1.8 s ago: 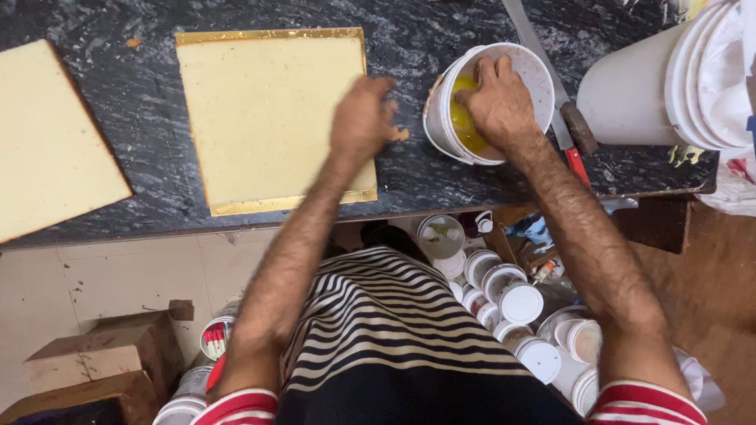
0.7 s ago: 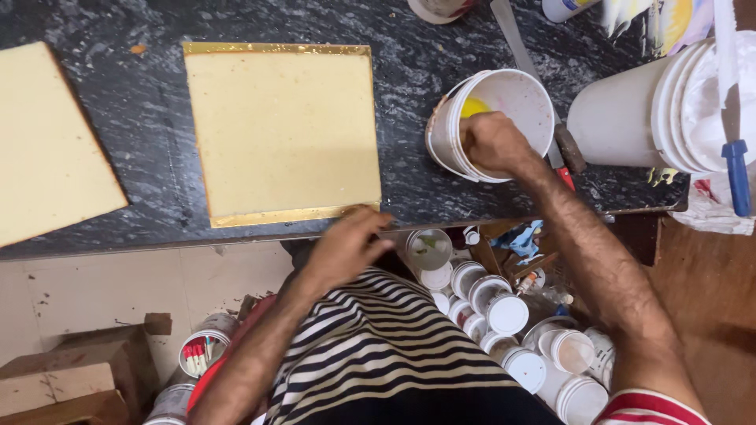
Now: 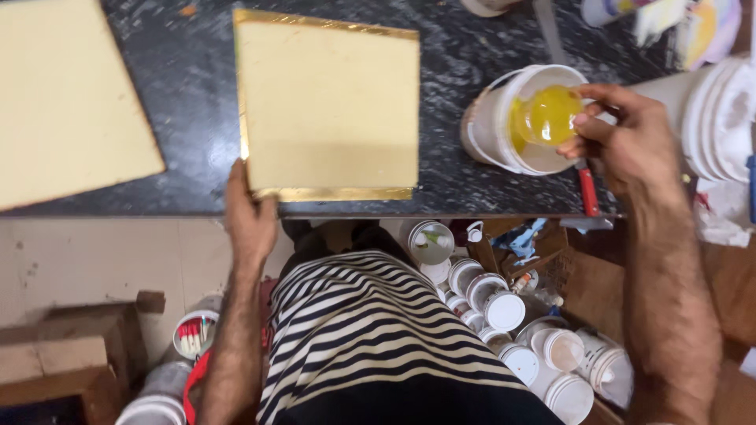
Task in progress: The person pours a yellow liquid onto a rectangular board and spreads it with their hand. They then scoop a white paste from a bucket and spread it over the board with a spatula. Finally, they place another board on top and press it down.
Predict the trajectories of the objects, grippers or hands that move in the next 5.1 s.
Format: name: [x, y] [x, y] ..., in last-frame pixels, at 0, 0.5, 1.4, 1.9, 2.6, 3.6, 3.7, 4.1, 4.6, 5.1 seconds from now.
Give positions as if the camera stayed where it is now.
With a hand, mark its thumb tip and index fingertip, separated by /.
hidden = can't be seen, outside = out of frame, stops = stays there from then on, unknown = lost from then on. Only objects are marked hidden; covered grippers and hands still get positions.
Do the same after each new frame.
small clear plastic cup: [550, 116] [371, 129] [283, 26] outside [435, 3] [365, 7] [395, 11] [410, 29] [313, 30] [422, 65]
left hand: [273, 190]/[241, 159] [290, 167]/[227, 115] [290, 129]/[230, 68] [294, 82]/[225, 26] [403, 151]/[371, 74] [317, 92]/[252, 20] [347, 120]/[300, 29] [351, 171]/[322, 87] [296, 117]/[223, 43] [386, 215]/[373, 127]
right hand: [581, 120]/[577, 93] [403, 125]/[391, 98] [309, 19]/outside outside outside outside [423, 2]/outside [436, 28]/[435, 15] [346, 22]/[345, 6] [448, 68]/[449, 61]

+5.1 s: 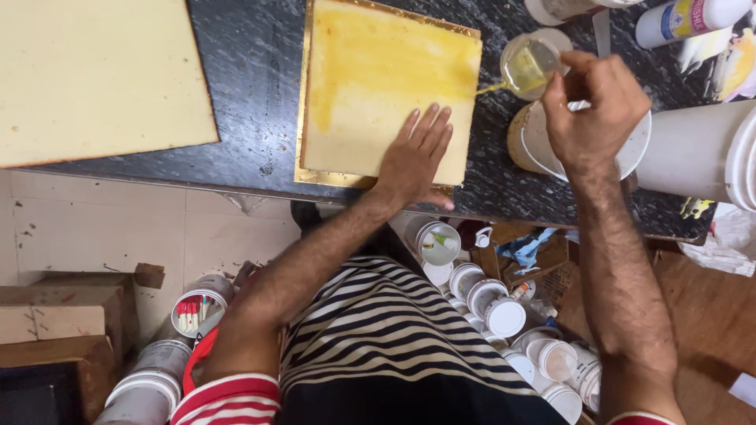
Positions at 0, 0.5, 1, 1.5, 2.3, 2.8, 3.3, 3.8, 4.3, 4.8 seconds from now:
small clear plastic cup: [532, 65] [421, 62] [556, 111] [600, 125] [583, 132] hidden hidden hidden [598, 133] [627, 120]
left hand: [449, 212]/[447, 122] [383, 126]/[323, 48] [444, 214]/[427, 128] [455, 211]/[422, 142] outside outside outside unknown
right hand: [559, 71]/[563, 64] [441, 90]/[446, 82] [576, 132]/[595, 128] [614, 135]/[624, 131] [591, 135]/[605, 135] [569, 82]/[577, 83] unknown

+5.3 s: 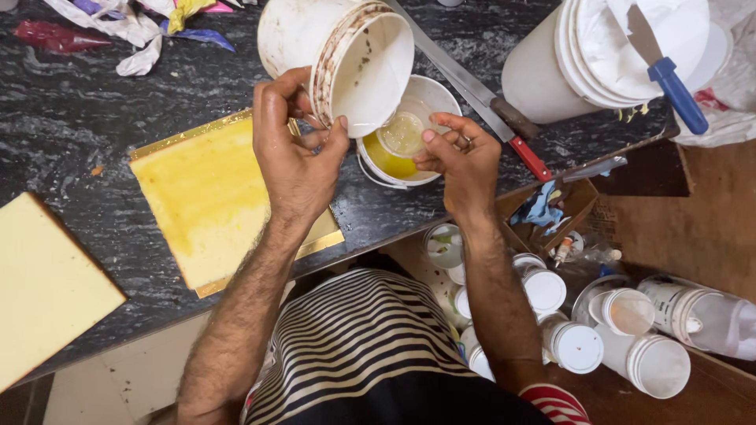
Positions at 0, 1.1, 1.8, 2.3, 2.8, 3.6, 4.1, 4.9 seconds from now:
small clear plastic cup: [404, 130] [440, 100] hidden hidden [418, 142] [406, 127] [406, 131] [198, 256]
small white bucket of yellow syrup: [408, 136] [408, 136] [408, 136] [408, 136] [408, 136] [409, 142] [396, 140] [298, 198]
stained white tub of clear liquid: [343, 61] [280, 59] outside outside hidden hidden hidden hidden
left hand: [342, 122]/[314, 74] [253, 97]/[218, 63] outside outside [177, 134]/[177, 128] [395, 187]/[365, 144] [396, 174]/[368, 137] [215, 276]/[135, 252]
right hand: [430, 134]/[433, 118] [460, 109]/[470, 93] [405, 141]/[397, 131] [410, 146]/[413, 137] [445, 143]/[438, 121] [416, 142]/[401, 128] [432, 137]/[426, 108] [212, 250]/[196, 229]

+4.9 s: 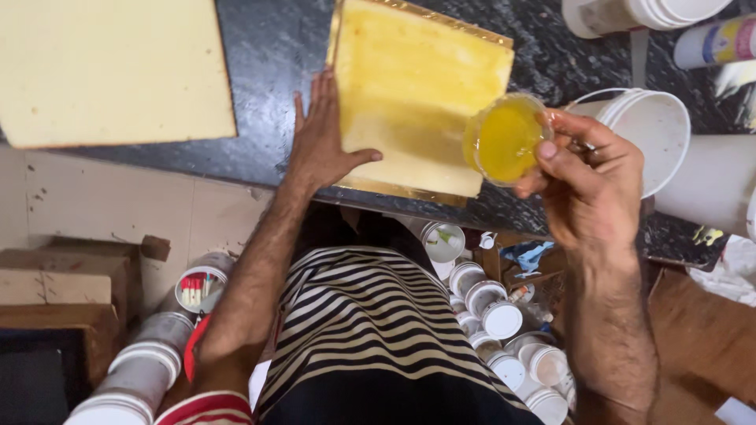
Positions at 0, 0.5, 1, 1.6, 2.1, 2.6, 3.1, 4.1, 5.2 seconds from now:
small clear plastic cup: [509, 139] [461, 115] [520, 129] [403, 132] [448, 129] [456, 158] [353, 156] [473, 174] [568, 78]
left hand: [379, 154]/[322, 73] [382, 156]/[323, 70] [444, 218]/[420, 132] [346, 179]/[282, 95] [391, 182]/[318, 110] [445, 206]/[372, 165] [380, 171]/[282, 174] [450, 232]/[395, 174] [460, 164]/[423, 88]
right hand: [546, 146]/[547, 115] [494, 121]/[494, 93] [547, 137]/[551, 112] [435, 136]/[434, 109] [474, 135]/[479, 113] [482, 163]/[486, 143] [383, 158]/[384, 139] [498, 176]/[507, 172] [588, 88]/[600, 83]

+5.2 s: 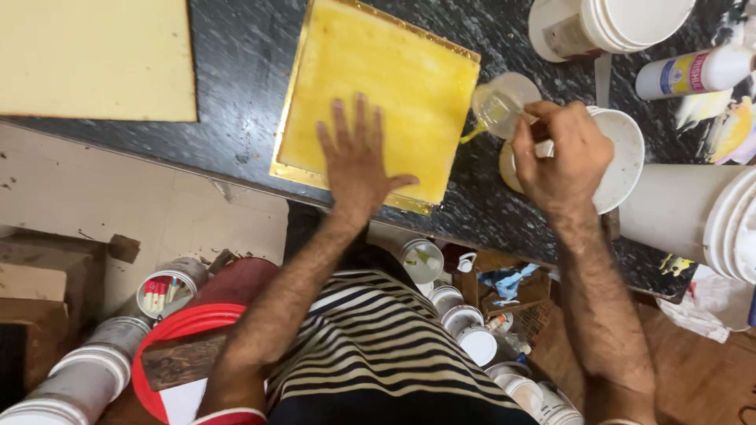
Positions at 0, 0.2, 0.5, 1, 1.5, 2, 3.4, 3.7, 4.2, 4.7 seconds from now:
small clear plastic cup: [506, 105] [496, 58] [611, 72] [556, 172] [563, 174] [569, 194] [456, 96] [502, 76] [518, 100] [531, 162]
small white bucket of yellow syrup: [597, 159] [597, 159] [597, 159] [570, 180] [578, 172] [559, 159] stops
left hand: [417, 186]/[380, 112] [408, 177]/[361, 102] [416, 193]/[379, 117] [544, 207]/[544, 154] [557, 213]/[549, 157] [352, 177]/[306, 120] [363, 200]/[324, 112] [384, 143]/[349, 47] [404, 174]/[375, 79] [390, 269]/[402, 186]
right hand: [525, 114]/[533, 110] [500, 87]/[508, 87] [595, 117]/[612, 124] [578, 190]/[584, 173] [595, 192]/[605, 173] [601, 215]/[613, 193] [480, 104]/[490, 83] [523, 90]/[538, 76] [541, 115]/[555, 110] [551, 179]/[567, 172]

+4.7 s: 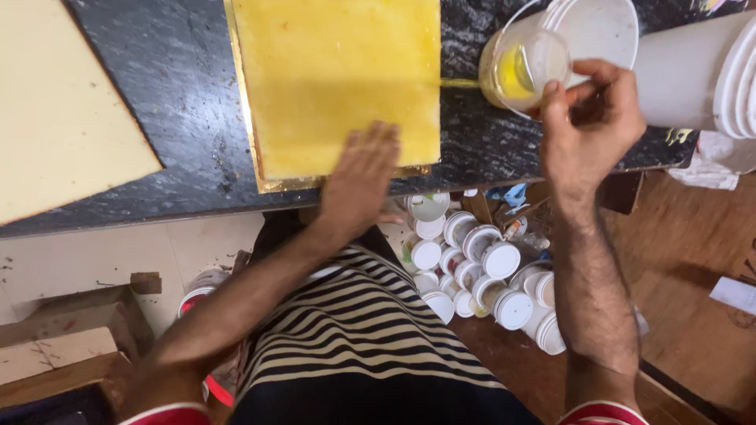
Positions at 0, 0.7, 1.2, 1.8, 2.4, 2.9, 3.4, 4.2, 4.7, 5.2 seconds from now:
small clear plastic cup: [530, 67] [374, 146] outside [424, 92] [578, 66] [533, 46] stops
small white bucket of yellow syrup: [573, 45] [573, 45] [573, 45] [573, 45] [573, 45] [550, 38] [585, 19] stops
large white bucket of whipped cream: [703, 77] [703, 77] [703, 77] [703, 77] [703, 77] [703, 77] [703, 77] [659, 117] [629, 149] [654, 135]
blue-handled spatula: outside outside outside outside outside outside outside outside [680, 221] [650, 266]
left hand: [402, 221]/[392, 132] [333, 186]/[256, 105] [318, 91]/outside [317, 173]/[296, 127] [36, 39]/outside unknown
right hand: [558, 82]/[576, 70] [388, 160]/[402, 154] outside [447, 100]/[446, 126] [622, 63]/[626, 60] [574, 72]/[573, 82] [698, 107]/[712, 105] outside [707, 256]/[697, 266] [678, 288]/[660, 263]

